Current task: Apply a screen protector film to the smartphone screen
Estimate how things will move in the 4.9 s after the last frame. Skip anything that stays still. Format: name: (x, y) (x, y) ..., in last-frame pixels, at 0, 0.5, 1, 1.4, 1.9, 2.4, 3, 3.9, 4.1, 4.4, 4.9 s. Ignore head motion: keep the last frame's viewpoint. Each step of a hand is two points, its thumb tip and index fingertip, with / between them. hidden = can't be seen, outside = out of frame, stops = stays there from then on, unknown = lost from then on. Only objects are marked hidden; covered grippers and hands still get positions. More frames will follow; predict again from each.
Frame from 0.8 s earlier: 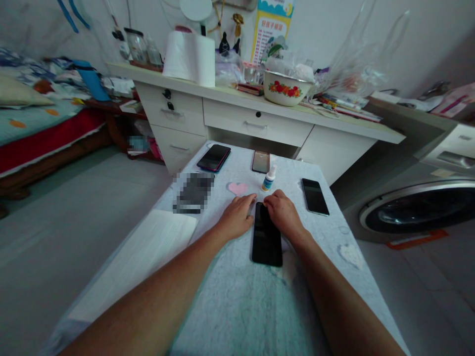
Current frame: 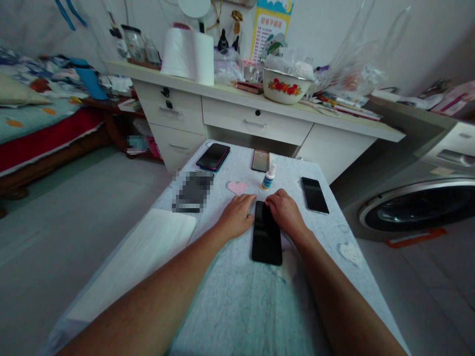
small tan cleaning wipe: (267, 203) (277, 205) (277, 210) (278, 206) (272, 206) (259, 208) (262, 204) (260, 211) (267, 209) (275, 209) (279, 211)
right hand: (269, 201)/(265, 204) (279, 203)/(275, 206) (281, 209)/(276, 211) (281, 205)/(277, 207) (275, 205)/(271, 207) (262, 209)/(257, 212) (264, 203)/(261, 206) (264, 211)/(259, 214) (270, 208)/(266, 211) (278, 208)/(274, 210) (282, 210)/(279, 212)

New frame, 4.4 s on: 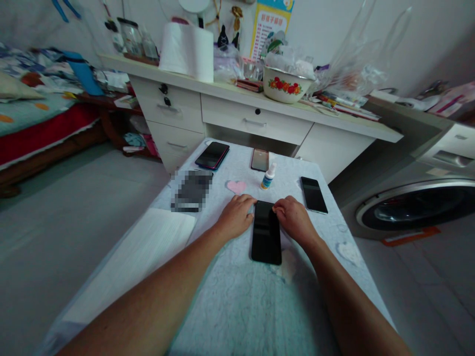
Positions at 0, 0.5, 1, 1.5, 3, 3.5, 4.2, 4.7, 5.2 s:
small tan cleaning wipe: (275, 209) (278, 211) (266, 212) (255, 218) (275, 219) (261, 220) (255, 227) (258, 216) (255, 231)
right hand: (277, 208)/(274, 210) (282, 210)/(278, 212) (269, 211)/(266, 213) (258, 218)/(252, 221) (279, 219)/(277, 220) (264, 220)/(260, 223) (257, 224)/(253, 230) (261, 216)/(256, 219) (257, 229)/(253, 233)

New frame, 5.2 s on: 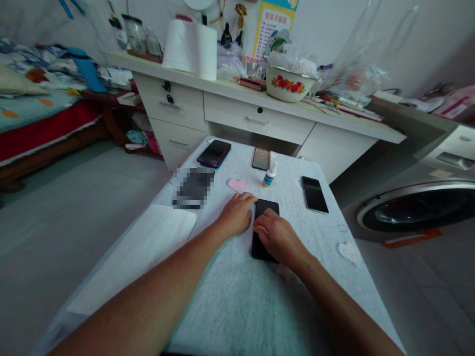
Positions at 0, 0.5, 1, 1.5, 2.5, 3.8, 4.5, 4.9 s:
small tan cleaning wipe: (255, 228) (269, 224) (279, 223) (279, 227) (260, 228) (271, 227) (279, 226) (280, 226)
right hand: (258, 226)/(254, 231) (274, 224)/(269, 226) (283, 222)/(280, 225) (283, 225)/(281, 228) (263, 227)/(258, 232) (277, 227)/(273, 230) (283, 225)/(280, 229) (284, 226)/(282, 229)

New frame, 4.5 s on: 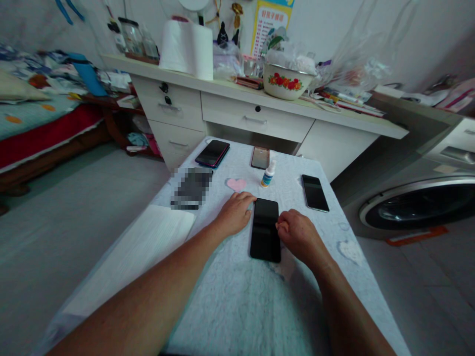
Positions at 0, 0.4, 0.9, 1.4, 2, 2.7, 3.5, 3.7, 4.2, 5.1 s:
small tan cleaning wipe: (278, 225) (279, 225) (272, 228) (262, 228) (258, 230) (263, 230) (265, 229) (269, 229) (279, 227) (274, 231)
right hand: (282, 224)/(279, 227) (283, 225)/(281, 228) (277, 228)/(273, 230) (267, 228)/(262, 230) (261, 228)/(257, 233) (267, 229)/(263, 232) (270, 230)/(266, 231) (275, 228)/(271, 230) (283, 227)/(281, 229) (279, 231)/(275, 233)

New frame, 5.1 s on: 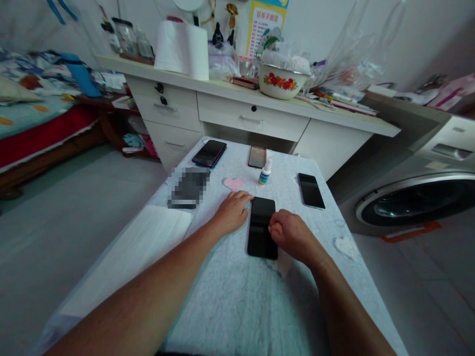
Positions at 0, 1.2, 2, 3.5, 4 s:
small tan cleaning wipe: (270, 228) (253, 232) (257, 233) (265, 229) (266, 228)
right hand: (276, 228)/(272, 230) (257, 231)/(253, 238) (262, 232)/(257, 237) (269, 227)/(267, 231) (271, 227)/(268, 230)

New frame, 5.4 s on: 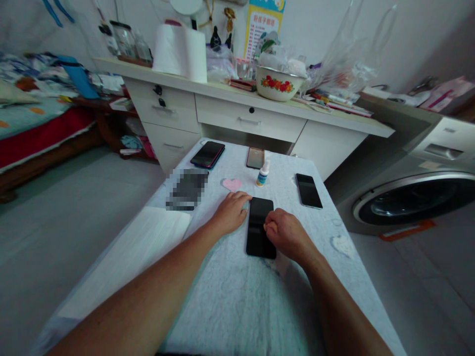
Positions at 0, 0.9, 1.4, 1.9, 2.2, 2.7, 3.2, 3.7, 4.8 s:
small tan cleaning wipe: (265, 226) (264, 237) (267, 225) (269, 211) (271, 219) (273, 240) (273, 227) (272, 212) (270, 238)
right hand: (269, 225)/(267, 229) (270, 237)/(265, 240) (271, 225)/(269, 228) (272, 210)/(269, 212) (274, 219)/(271, 219) (278, 240)/(275, 242) (276, 228)/(274, 228) (275, 212)/(273, 214) (275, 239)/(270, 241)

